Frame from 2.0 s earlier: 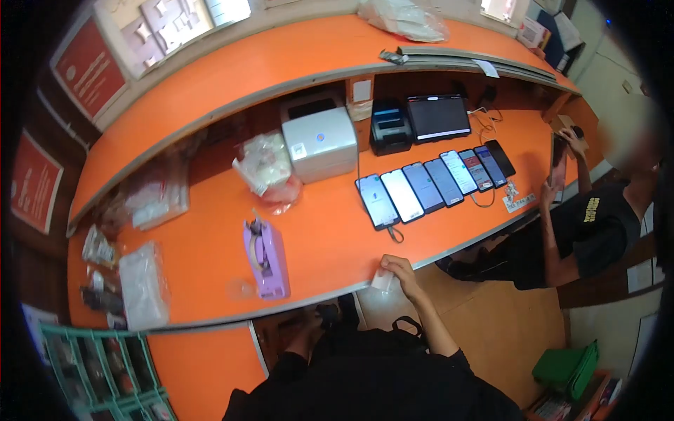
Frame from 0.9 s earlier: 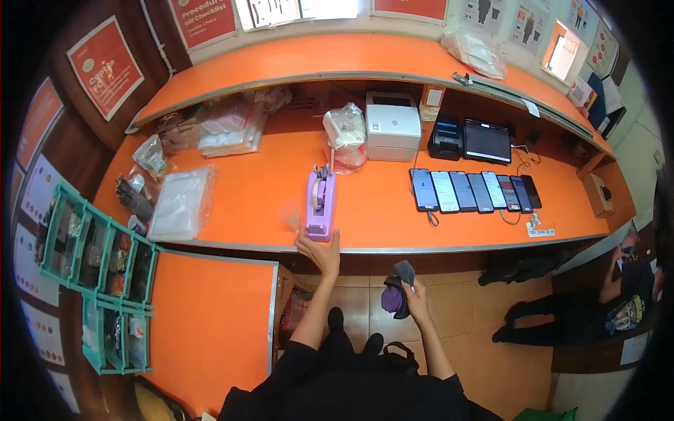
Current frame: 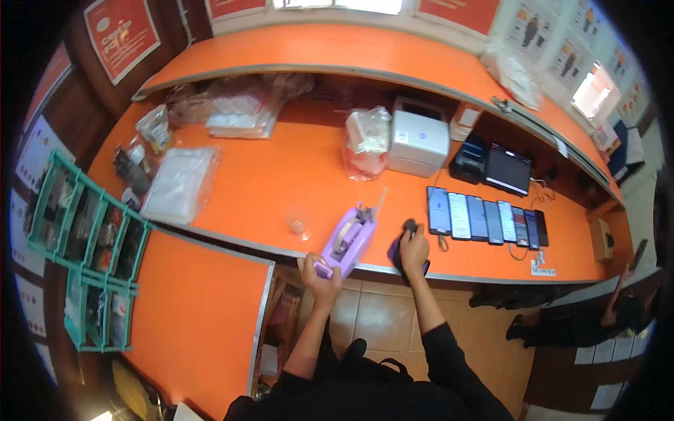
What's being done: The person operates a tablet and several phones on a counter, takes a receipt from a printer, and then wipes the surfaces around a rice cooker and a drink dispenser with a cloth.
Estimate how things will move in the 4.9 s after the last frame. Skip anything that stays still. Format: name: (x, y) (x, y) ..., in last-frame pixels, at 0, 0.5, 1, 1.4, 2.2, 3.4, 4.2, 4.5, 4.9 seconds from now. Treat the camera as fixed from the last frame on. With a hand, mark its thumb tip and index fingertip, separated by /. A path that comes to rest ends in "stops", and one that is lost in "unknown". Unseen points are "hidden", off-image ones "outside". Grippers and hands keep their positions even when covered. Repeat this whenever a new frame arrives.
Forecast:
black and purple cloth: (400, 249) (376, 226) (347, 224) (383, 307) (345, 257) (316, 373) outside outside hidden
purple tape dispenser: (348, 241) (217, 294) (156, 254) (154, 250) (160, 257) stops
clear plastic measuring cup: (298, 224) (298, 224) (298, 224) (298, 224) (284, 221) outside outside outside outside
small white paper scrap: hidden hidden hidden hidden hidden (324, 354) outside outside hidden
left hand: (328, 267)/(320, 265) (212, 322)/(204, 324) (158, 264)/(156, 273) (164, 247)/(161, 270) (296, 223)/(282, 210) outside outside outside unknown
right hand: (408, 229)/(417, 228) (344, 214)/(347, 203) (327, 227)/(325, 222) (398, 307)/(399, 297) (314, 256)/(311, 244) (315, 363)/(319, 353) outside outside unknown

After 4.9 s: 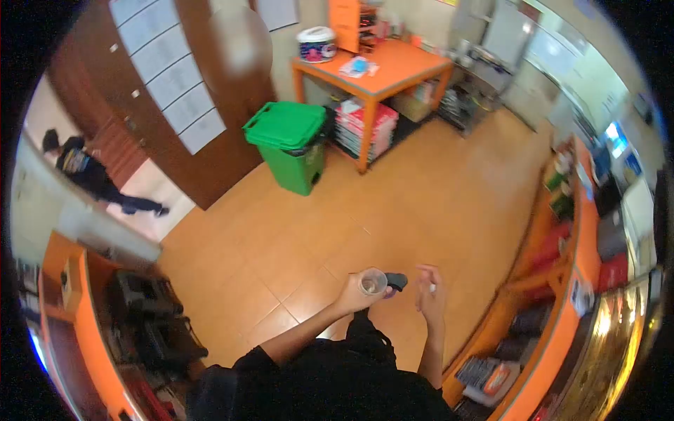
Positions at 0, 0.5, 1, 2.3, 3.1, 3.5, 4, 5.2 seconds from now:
black and purple cloth: (394, 282) (310, 173) (283, 138) (335, 113) (528, 223) (572, 242) (577, 281) (590, 291)
clear plastic measuring cup: (372, 282) (298, 181) (278, 147) (324, 106) (519, 169) (566, 198) (585, 222) (590, 221)
green trash bin with lid: (288, 137) (288, 137) (290, 137) (318, 78) hidden hidden hidden hidden
left hand: (389, 290)/(383, 280) (311, 177)/(305, 174) (286, 146)/(283, 140) (335, 110)/(334, 108) (523, 179)/(524, 175) (568, 207)/(569, 204) (586, 230)/(587, 227) (592, 227)/(592, 225)
right hand: (416, 276)/(409, 283) (323, 156)/(329, 164) (303, 129)/(303, 135) (334, 121)/(334, 115) (523, 215)/(519, 224) (575, 246)/(573, 251) (586, 281)/(581, 289) (594, 290)/(596, 298)

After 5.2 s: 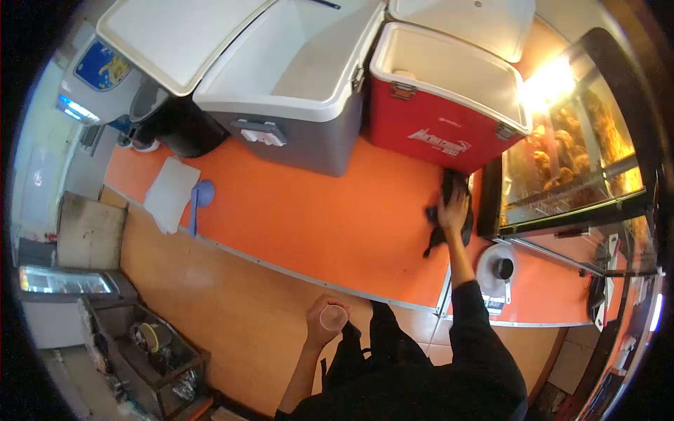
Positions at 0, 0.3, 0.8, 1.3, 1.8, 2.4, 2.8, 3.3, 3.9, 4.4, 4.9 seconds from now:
black and purple cloth: (449, 213) (411, 192) (367, 217) (353, 334) (389, 346) (427, 319) (423, 247) (357, 254) (372, 258) (342, 251) (316, 230)
clear plastic measuring cup: (334, 318) (316, 321) (314, 325) (275, 306) (314, 264) (315, 253) (289, 254) (268, 282) (237, 320) (249, 304) (265, 278)
left hand: (351, 310)/(341, 307) (332, 310)/(322, 311) (331, 313)/(322, 314) (287, 312)/(272, 300) (318, 272)/(311, 255) (320, 262)/(314, 246) (300, 263)/(285, 248) (280, 291)/(263, 276) (250, 326)/(230, 315) (261, 311)/(242, 299) (280, 284)/(256, 269)
right hand: (442, 194)/(457, 182) (397, 178)/(402, 162) (355, 224)/(350, 219) (337, 329)/(345, 320) (405, 342)/(411, 337) (459, 320)/(453, 308) (415, 225)/(426, 215) (326, 252)/(326, 240) (357, 251)/(367, 234) (341, 254)/(343, 237) (296, 227)/(296, 208)

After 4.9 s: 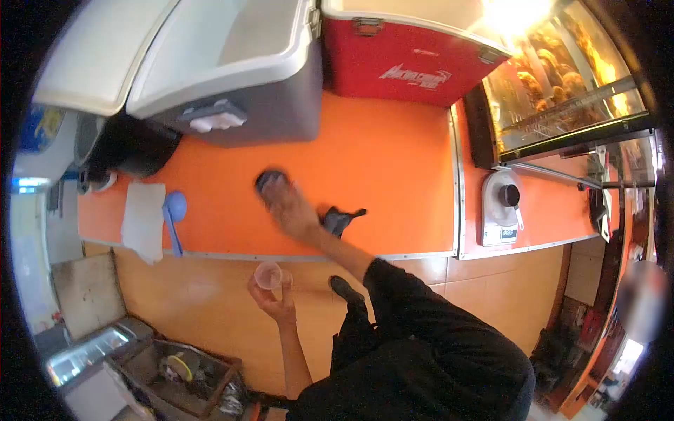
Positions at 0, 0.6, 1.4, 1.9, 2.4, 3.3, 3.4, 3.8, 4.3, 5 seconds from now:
black and purple cloth: (305, 205) (441, 185) (419, 234) (404, 154) (384, 225) (447, 260) (423, 275) (392, 266) (394, 251) (393, 250)
clear plastic measuring cup: (270, 277) (282, 239) (321, 211) (303, 247) (331, 233) (324, 266) (307, 280) (269, 301) (281, 266) (292, 292)
left hand: (287, 277)/(257, 270) (299, 242)/(268, 230) (338, 217)/(309, 201) (323, 250)/(292, 239) (350, 238)/(319, 223) (340, 277)/(316, 256) (323, 291)/(298, 270) (289, 312)/(263, 292) (287, 272)/(272, 253) (296, 290)/(276, 281)
right hand: (283, 208)/(277, 188) (435, 170)/(441, 152) (419, 234)/(424, 212) (395, 121)/(407, 105) (372, 224)/(364, 203) (455, 259)/(469, 252) (451, 276)/(456, 270) (406, 283)/(401, 288) (386, 291)/(386, 289) (386, 259)/(384, 256)

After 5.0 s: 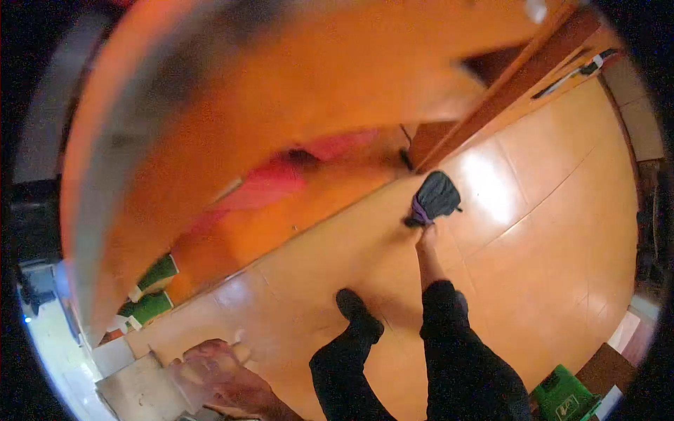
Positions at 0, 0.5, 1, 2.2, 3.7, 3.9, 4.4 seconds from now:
black and purple cloth: (433, 199) (568, 405) outside (81, 217) hidden (99, 142) (73, 223)
clear plastic measuring cup: (205, 370) hidden hidden hidden (41, 295) (49, 325) (66, 356)

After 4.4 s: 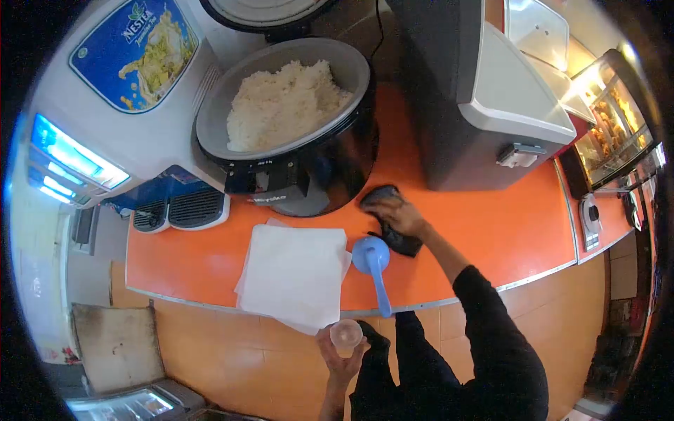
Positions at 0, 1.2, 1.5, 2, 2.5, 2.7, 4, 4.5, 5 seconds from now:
black and purple cloth: (392, 219) (384, 212) (395, 228) (416, 318) (474, 282) (444, 241) (474, 272) (474, 274) (394, 245)
clear plastic measuring cup: (345, 336) (384, 304) (376, 329) (282, 322) (271, 313) (280, 319) (344, 321) (335, 334) (309, 353)
blue plastic rice scoop: (373, 262) (377, 258) (377, 271) (283, 269) (285, 260) stops
left hand: (367, 338)/(334, 326) (396, 310)/(382, 286) (392, 329)/(377, 304) (305, 321)/(293, 299) (295, 312)/(291, 289) (298, 313)/(272, 288) (367, 310)/(352, 278) (361, 325)/(345, 300) (336, 343)/(321, 321)
right hand: (385, 220)/(368, 207) (368, 221)/(349, 219) (382, 242)/(363, 239) (396, 340)/(391, 332) (468, 270)/(472, 251) (406, 243)/(407, 218) (467, 273)/(471, 257) (454, 262)/(465, 244) (363, 251)/(364, 229)

